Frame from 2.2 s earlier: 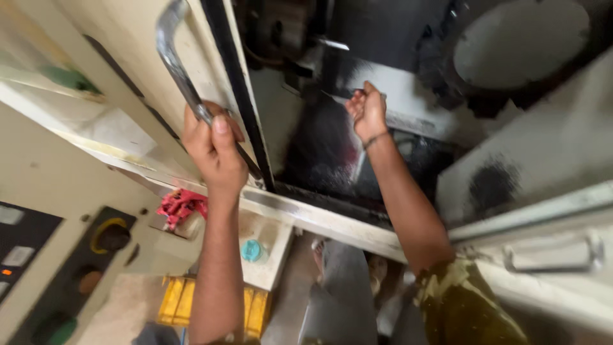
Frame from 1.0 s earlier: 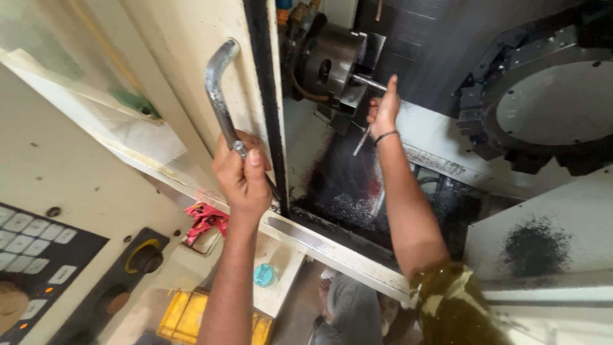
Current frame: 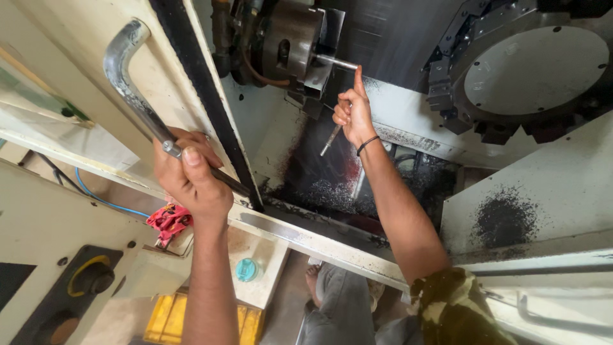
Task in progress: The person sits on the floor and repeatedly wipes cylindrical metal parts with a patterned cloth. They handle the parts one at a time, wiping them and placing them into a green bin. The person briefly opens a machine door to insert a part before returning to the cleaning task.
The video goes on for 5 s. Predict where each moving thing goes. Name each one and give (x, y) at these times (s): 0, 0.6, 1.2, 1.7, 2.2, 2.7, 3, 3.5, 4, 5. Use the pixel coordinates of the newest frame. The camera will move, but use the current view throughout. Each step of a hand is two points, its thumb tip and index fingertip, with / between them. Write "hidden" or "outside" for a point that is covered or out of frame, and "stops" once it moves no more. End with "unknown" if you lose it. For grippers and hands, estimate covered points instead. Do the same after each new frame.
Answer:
cream sliding machine door with long handle: (115, 96) (140, 110) (231, 133) (304, 110) (313, 123) (319, 185) stops
cream sliding machine door with short handle: (551, 311) (551, 311) outside outside outside outside outside outside outside outside
cylindrical steel shaft: (338, 62) (349, 72) hidden hidden hidden hidden hidden hidden hidden hidden
cylindrical steel shaft: (332, 137) (378, 121) hidden hidden hidden hidden hidden (592, 341) (543, 176) (571, 210)
cylindrical steel shaft: (172, 149) (171, 130) (286, 190) (393, 246) (426, 251) (520, 317) (562, 271) outside hidden hidden
left hand: (189, 149)/(212, 160) (186, 138)/(204, 152) (252, 167)/(257, 168) (415, 264)/(397, 253) (448, 268)/(434, 246) (527, 310)/(535, 305) (542, 281)/(573, 268) outside/(587, 321) (535, 165)/(547, 172) (592, 151)/(605, 161)
right hand: (345, 97)/(359, 67) (378, 117)/(393, 90) (511, 305)/(490, 294) (564, 337)/(523, 337) outside outside outside outside outside outside

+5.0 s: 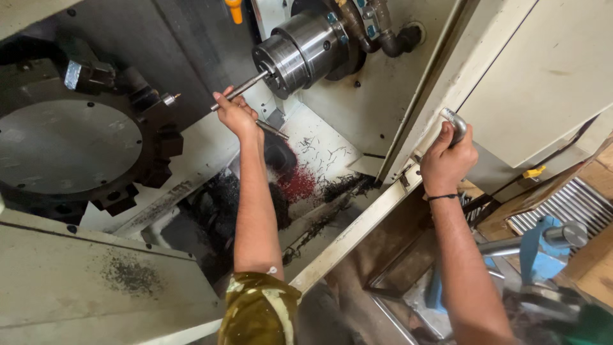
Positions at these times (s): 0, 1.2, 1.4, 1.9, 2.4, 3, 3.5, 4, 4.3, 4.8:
cream sliding machine door with short handle: (469, 72) (459, 106) (445, 116) (461, 69) (487, 44) (361, 27) (414, 110) (383, 133) (339, 147) (311, 114)
cylindrical steel shaft: (268, 127) (249, 96) (245, 97) (239, 93) (244, 91) (160, 116) hidden hidden hidden hidden
cylindrical steel shaft: hidden hidden hidden hidden hidden hidden (367, 274) (321, 310) (272, 333) outside
left hand: (216, 94)/(234, 87) (239, 106)/(238, 106) (239, 109)/(233, 104) (233, 112)/(229, 102) (237, 107)/(235, 97) (214, 145)/(188, 125) outside outside outside outside
right hand: (447, 120)/(449, 126) (454, 128)/(452, 130) (450, 126)/(447, 135) (440, 120)/(439, 130) (429, 133)/(426, 145) (327, 171)/(333, 172) (318, 238)/(322, 235) (266, 288)/(271, 280) (214, 325)/(220, 319) outside

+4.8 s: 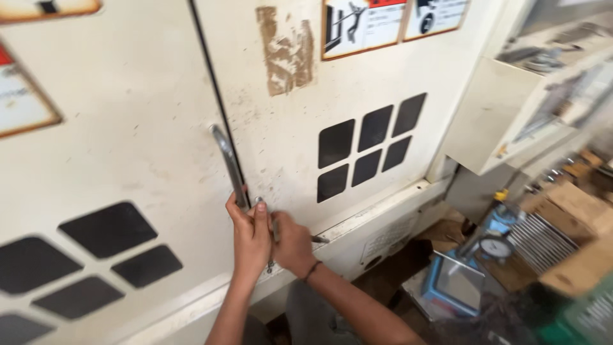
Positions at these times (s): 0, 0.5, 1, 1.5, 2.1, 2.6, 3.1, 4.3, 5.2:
cream sliding machine door with long handle: (115, 182) (231, 222) stops
cream sliding machine door with short handle: (345, 125) (333, 158) stops
cylindrical steel shaft: (314, 239) (202, 290) (206, 331) outside (400, 294) (452, 291) (453, 282) (449, 282) (449, 285)
left hand: (259, 207)/(245, 196) outside/(100, 327) outside outside (383, 271)/(384, 252) (439, 275)/(442, 242) (448, 271)/(443, 231) (444, 271)/(440, 236) (443, 272)/(442, 239)
right hand: (268, 228)/(274, 217) (161, 303)/(144, 293) outside outside (411, 317)/(408, 306) (465, 312)/(442, 304) (472, 314)/(454, 301) (467, 308)/(445, 298) (465, 310)/(445, 301)

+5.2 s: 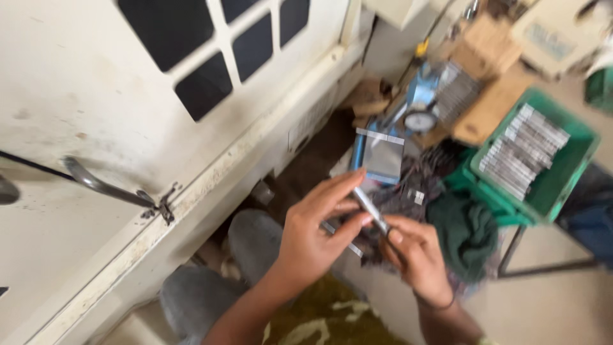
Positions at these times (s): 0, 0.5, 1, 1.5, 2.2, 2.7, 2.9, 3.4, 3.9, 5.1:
cylindrical steel shaft: (376, 218) (375, 219) (378, 225) (383, 226) (382, 226) (380, 227) (386, 238) (384, 226) (371, 200) (359, 197)
left hand: (368, 217)/(362, 174) (362, 218)/(358, 176) (370, 229)/(362, 180) (366, 216)/(363, 182) (371, 221)/(363, 180) (368, 237)/(371, 212) (373, 245)/(378, 227) (375, 229)/(379, 223) (325, 187)/(330, 181) (313, 179)/(316, 167)
right hand: (396, 233)/(374, 224) (394, 233)/(370, 224) (396, 237)/(373, 228) (398, 236)/(375, 226) (398, 236)/(376, 223) (387, 243)/(386, 223) (386, 248)/(386, 229) (382, 236)/(382, 216) (392, 221)/(377, 209) (364, 211)/(361, 192)

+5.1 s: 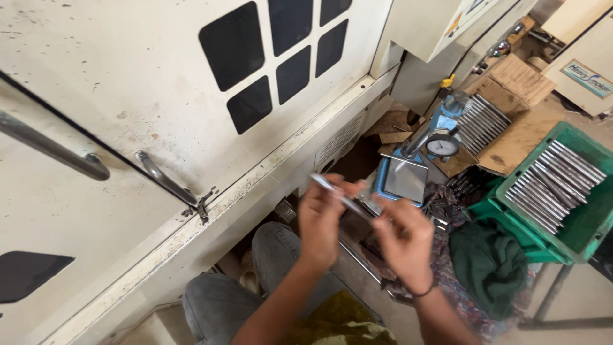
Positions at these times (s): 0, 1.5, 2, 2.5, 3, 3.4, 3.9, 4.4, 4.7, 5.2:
cylindrical steel shaft: (375, 207) (354, 245) (364, 269) (365, 270) (364, 265) (363, 265) (351, 251) (344, 247) (342, 247) (340, 251)
cylindrical steel shaft: (337, 195) (385, 227) (400, 243) (401, 245) (399, 241) (400, 244) (388, 237) (386, 237) stops
left hand: (333, 189)/(337, 180) (374, 230)/(362, 188) (393, 248)/(380, 196) (394, 251)/(382, 198) (391, 245)/(381, 196) (390, 245)/(381, 194) (385, 245)/(370, 198) (377, 243)/(371, 201) (379, 245)/(368, 206) (379, 248)/(370, 205)
right hand: (379, 220)/(377, 203) (406, 247)/(381, 246) (426, 267)/(392, 254) (427, 270)/(394, 255) (427, 264)/(391, 253) (426, 260)/(388, 257) (412, 264)/(387, 244) (406, 264)/(389, 238) (400, 266)/(389, 235) (407, 267)/(389, 242)

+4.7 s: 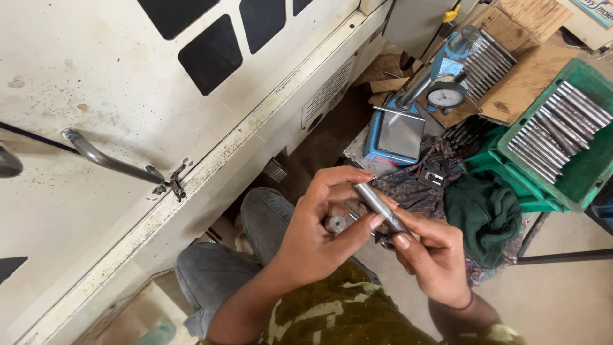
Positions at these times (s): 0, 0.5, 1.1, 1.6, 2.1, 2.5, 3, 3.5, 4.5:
cylindrical steel shaft: (334, 224) (333, 228) (331, 229) (346, 248) (345, 239) (328, 233) (346, 230) (342, 223) (341, 222)
cylindrical steel shaft: (382, 210) (382, 209) (380, 211) (389, 206) (387, 202) (391, 195) (385, 196) stops
left hand: (377, 220)/(365, 176) (378, 223)/(367, 174) (372, 219)/(368, 171) (383, 229)/(379, 209) (380, 221)/(386, 211) (374, 212)/(371, 203) (380, 213)/(375, 197) (366, 210)/(367, 200) (375, 207)/(371, 194)
right hand: (399, 236)/(387, 202) (406, 236)/(387, 210) (398, 238)/(390, 213) (391, 225)/(400, 198) (398, 226)/(395, 201) (409, 222)/(396, 198) (396, 222)/(393, 198) stops

